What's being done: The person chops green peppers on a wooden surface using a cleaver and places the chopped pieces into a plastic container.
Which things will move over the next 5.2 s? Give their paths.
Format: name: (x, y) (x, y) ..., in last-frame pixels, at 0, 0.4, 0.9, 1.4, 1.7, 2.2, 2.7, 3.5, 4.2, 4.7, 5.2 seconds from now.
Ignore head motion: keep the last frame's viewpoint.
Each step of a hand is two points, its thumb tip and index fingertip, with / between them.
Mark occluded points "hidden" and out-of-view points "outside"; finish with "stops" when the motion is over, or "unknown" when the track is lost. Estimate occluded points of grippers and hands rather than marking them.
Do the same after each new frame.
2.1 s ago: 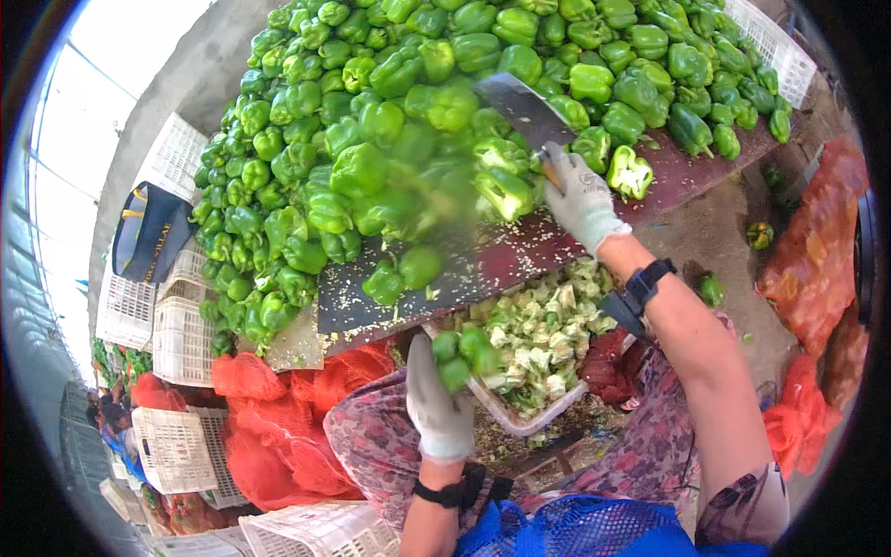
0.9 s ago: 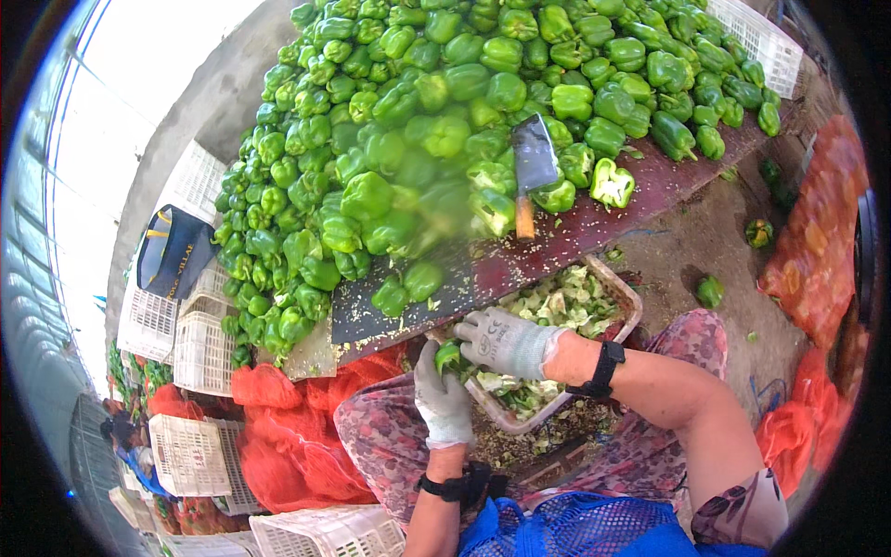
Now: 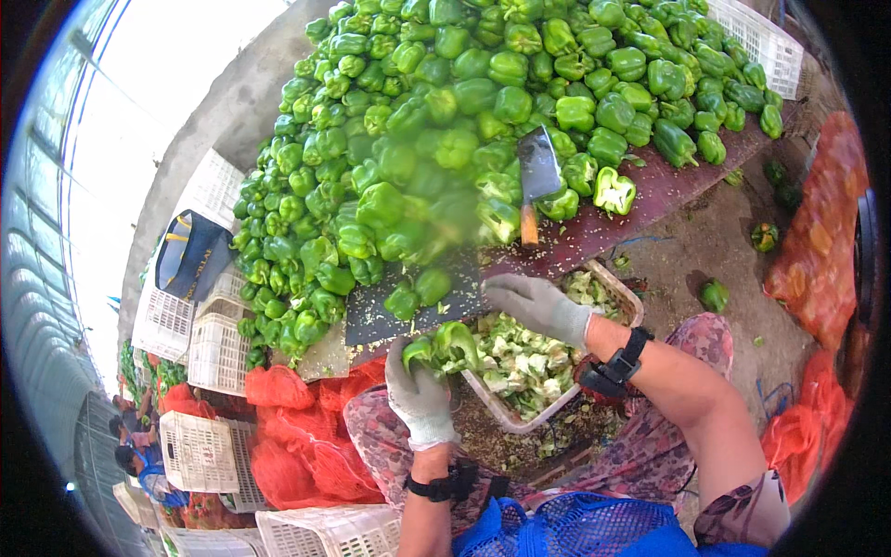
cleaver with wooden handle: (537, 177) (537, 177) (537, 177) (537, 177) (537, 177) (537, 177) (537, 177) (535, 176) (460, 217) (422, 334) (433, 330)
split-open green pepper: (440, 351) (444, 352) (454, 362) (443, 368) (445, 365) (482, 390) (486, 398) (485, 380) (463, 361) (439, 373) (449, 376)
left hand: (416, 364)/(401, 341) (431, 369)/(411, 344) (450, 373)/(423, 348) (427, 378)/(422, 355) (433, 375)/(430, 355) (463, 393)/(456, 364) (469, 397)/(467, 375) (466, 393)/(463, 375) (456, 379)/(444, 364) (441, 376)/(428, 363) (452, 381)/(440, 362)
right hand: (492, 304)/(487, 290) (471, 363)/(452, 319) (477, 370)/(453, 326) (475, 376)/(447, 331) (469, 367)/(452, 329) (465, 364)/(468, 351) (481, 369)/(474, 360) (515, 240)/(531, 211) (498, 266)/(513, 245) (479, 373)/(481, 351) (482, 365)/(482, 358)

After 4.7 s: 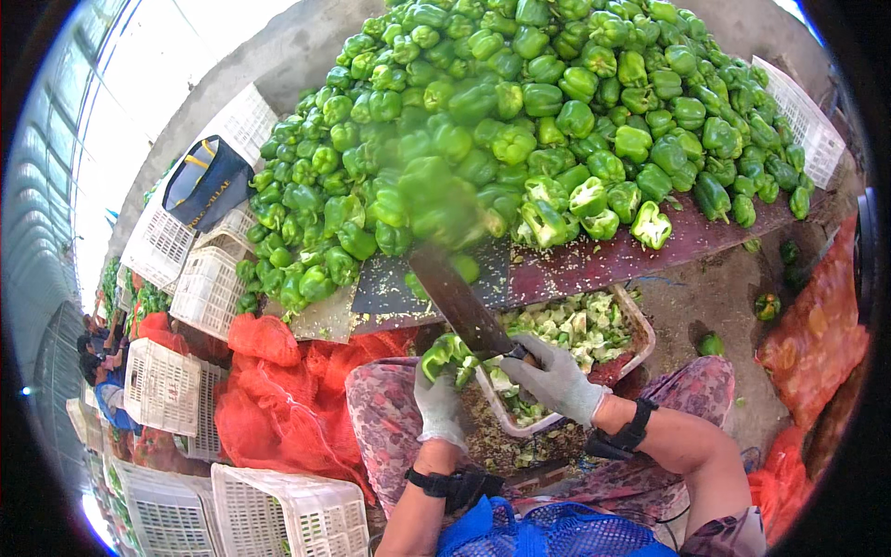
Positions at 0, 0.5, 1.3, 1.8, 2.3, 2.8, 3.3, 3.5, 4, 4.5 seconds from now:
cleaver with wooden handle: (466, 313) (474, 312) (438, 341) (434, 345) (435, 337) (446, 323) (485, 317) (449, 339) (436, 335) (439, 324)
split-open green pepper: (450, 359) (460, 365) (470, 351) (455, 350) (458, 348) (461, 349) (449, 353) (451, 350) (456, 350) (464, 352)
right hand: (505, 366)/(505, 345) (505, 360)/(502, 353) (487, 403)/(488, 368) (483, 410)/(482, 369) (474, 399)/(474, 360) (475, 387)/(479, 353) (498, 361)/(503, 323) (487, 400)/(483, 358) (481, 402)/(482, 364) (479, 391)/(481, 351)

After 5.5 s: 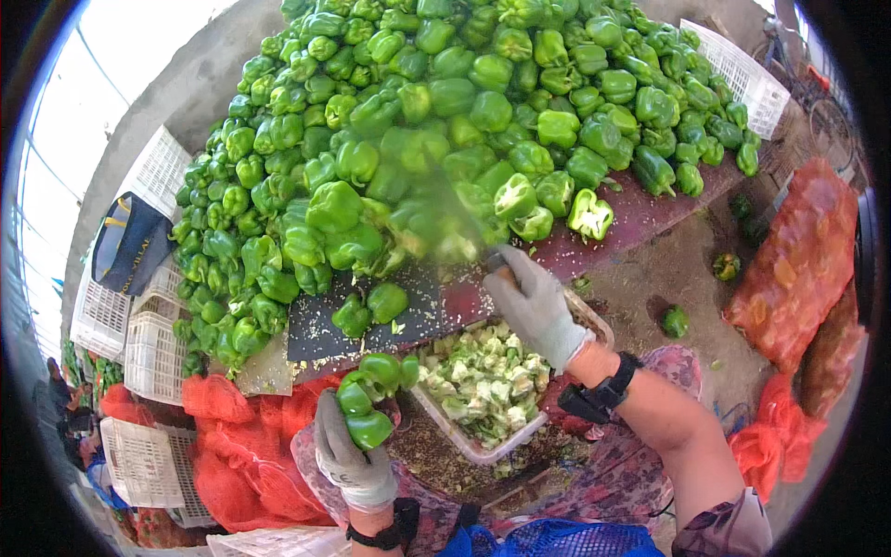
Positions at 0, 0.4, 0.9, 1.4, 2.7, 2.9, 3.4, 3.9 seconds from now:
cleaver with wooden handle: (466, 226) (506, 165) stops
split-open green pepper: (373, 394) (356, 393) (400, 416) outside hidden hidden hidden hidden
long green pepper half: (473, 234) (473, 234) (473, 234) (468, 229) (428, 420) (419, 423) (414, 423) (421, 428)
left hand: (363, 426)/(333, 387) (335, 414)/(318, 396) (382, 444)/(366, 404) outside (406, 396)/(403, 390) (396, 413)/(413, 389) (407, 411)/(411, 399) (417, 413)/(413, 400)
right hand: (490, 282)/(498, 251) (519, 209)/(518, 178) (397, 400)/(372, 370) (473, 242)/(486, 219) (459, 445)/(438, 418) (446, 455)/(439, 423) (441, 459)/(445, 437) (446, 462)/(452, 439)

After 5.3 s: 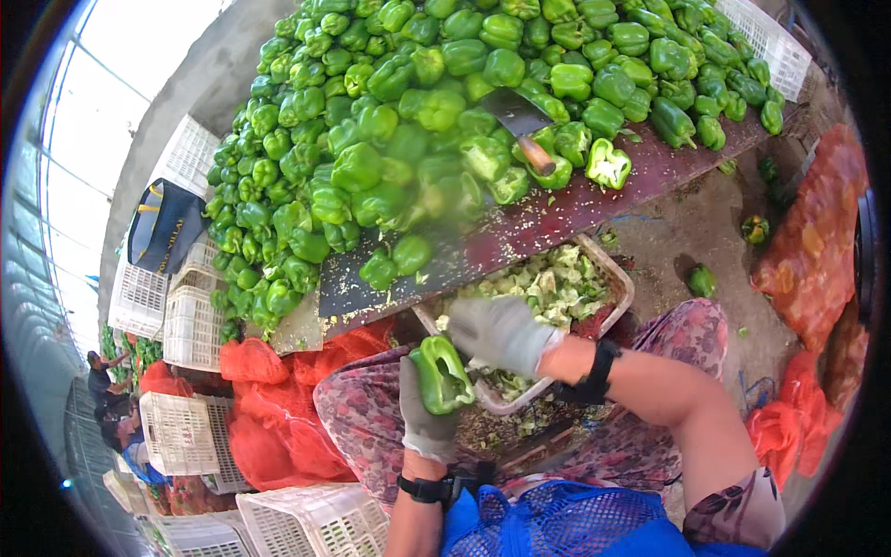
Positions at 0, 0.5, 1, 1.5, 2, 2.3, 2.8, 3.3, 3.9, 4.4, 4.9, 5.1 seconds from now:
long green pepper half: (441, 375) (453, 379) (445, 375) (447, 376) (441, 378) (446, 380) (443, 378) (442, 377) (271, 480) hidden hidden hidden
rounded green pepper half: (412, 253) (412, 253) (412, 253) (412, 253) (412, 253) (412, 253) (412, 253) (412, 253) (412, 253) (412, 253) (433, 238) (427, 287)
left hand: (399, 359)/(439, 341) (418, 361)/(451, 347) (411, 359)/(448, 341) (410, 360)/(446, 344) (405, 364)/(448, 345) (402, 364)/(442, 344) (406, 366)/(443, 348) (404, 359)/(444, 348) (241, 480)/(247, 462) (296, 432)/(267, 420) (409, 336)/(398, 319) (423, 341)/(409, 316)
right hand: (456, 335)/(464, 322) (485, 382)/(469, 360) (471, 379)/(466, 357) (479, 324)/(475, 310) (456, 383)/(458, 370) (457, 349)/(456, 333) (454, 386)/(464, 374) (453, 381)/(459, 369) (492, 312)/(502, 295) (426, 285)/(419, 252) (428, 244)/(431, 229) (441, 259)/(416, 277)

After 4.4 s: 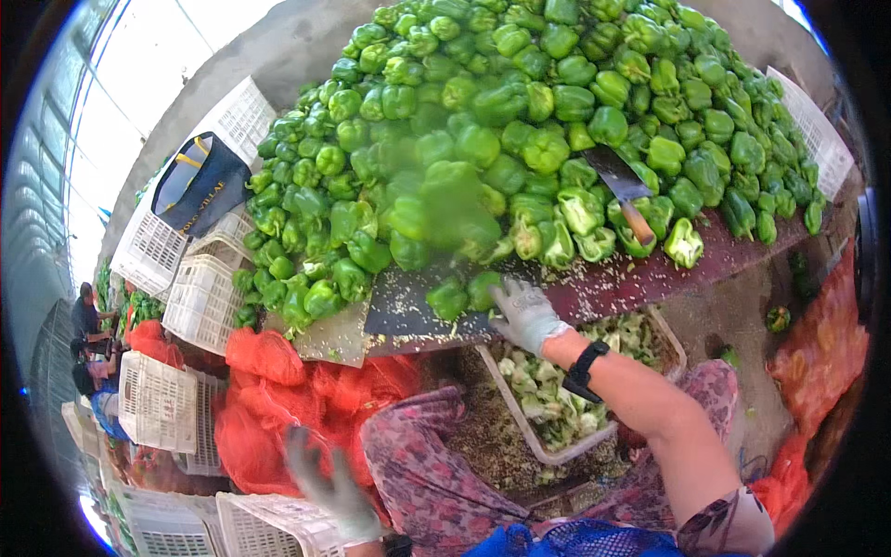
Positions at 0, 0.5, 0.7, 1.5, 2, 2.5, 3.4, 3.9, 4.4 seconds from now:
rounded green pepper half: (483, 290) (517, 279) (513, 329) (543, 371) (566, 381) (560, 381) (239, 499) hidden hidden
left hand: (331, 456)/(298, 437) (485, 376)/(473, 356) (499, 383)/(489, 356) (552, 396)/(542, 396) (563, 399)/(558, 389) (539, 376)/(558, 362) (239, 502)/(208, 486) (449, 340)/(417, 305) (446, 293)/(420, 288)
right hand: (495, 323)/(494, 288) (511, 283)/(510, 268) (529, 304)/(498, 317) (552, 360)/(543, 352) (581, 360)/(554, 363) (569, 369)/(564, 349) (614, 320)/(568, 332) (564, 371)/(542, 355) (567, 374)/(547, 368)

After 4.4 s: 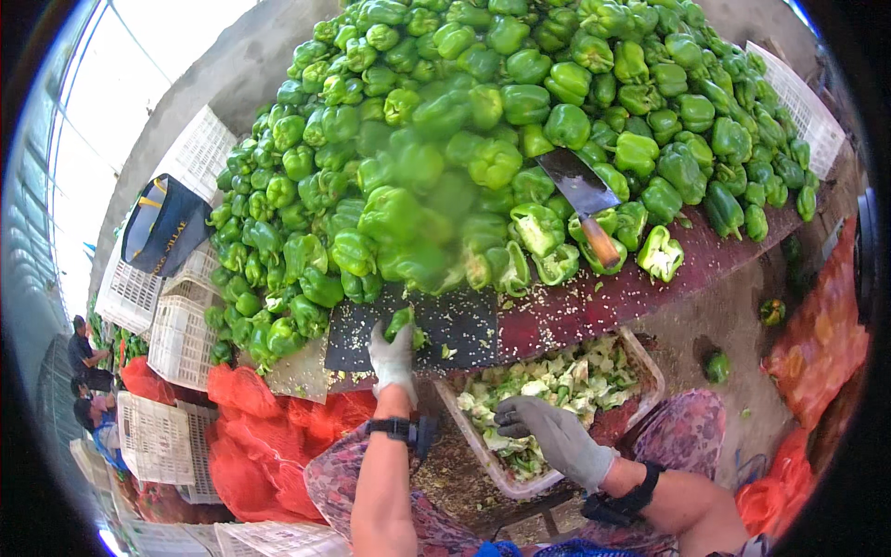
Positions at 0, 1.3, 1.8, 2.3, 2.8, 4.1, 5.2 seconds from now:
small green pepper half: (404, 327) (460, 455) (468, 460) (471, 453) (469, 443) (446, 463) (453, 467)
left hand: (406, 324)/(382, 319) (458, 454)/(449, 427) (476, 462)/(460, 432) (483, 457)/(467, 420) (479, 448)/(467, 418) (450, 453)/(430, 440) (418, 445)/(437, 426)
right hand: (522, 416)/(505, 407) (472, 490)/(464, 454) (485, 502)/(473, 464) (487, 487)/(472, 458) (485, 484)/(475, 453) (467, 493)/(486, 473) (472, 481)/(484, 453)

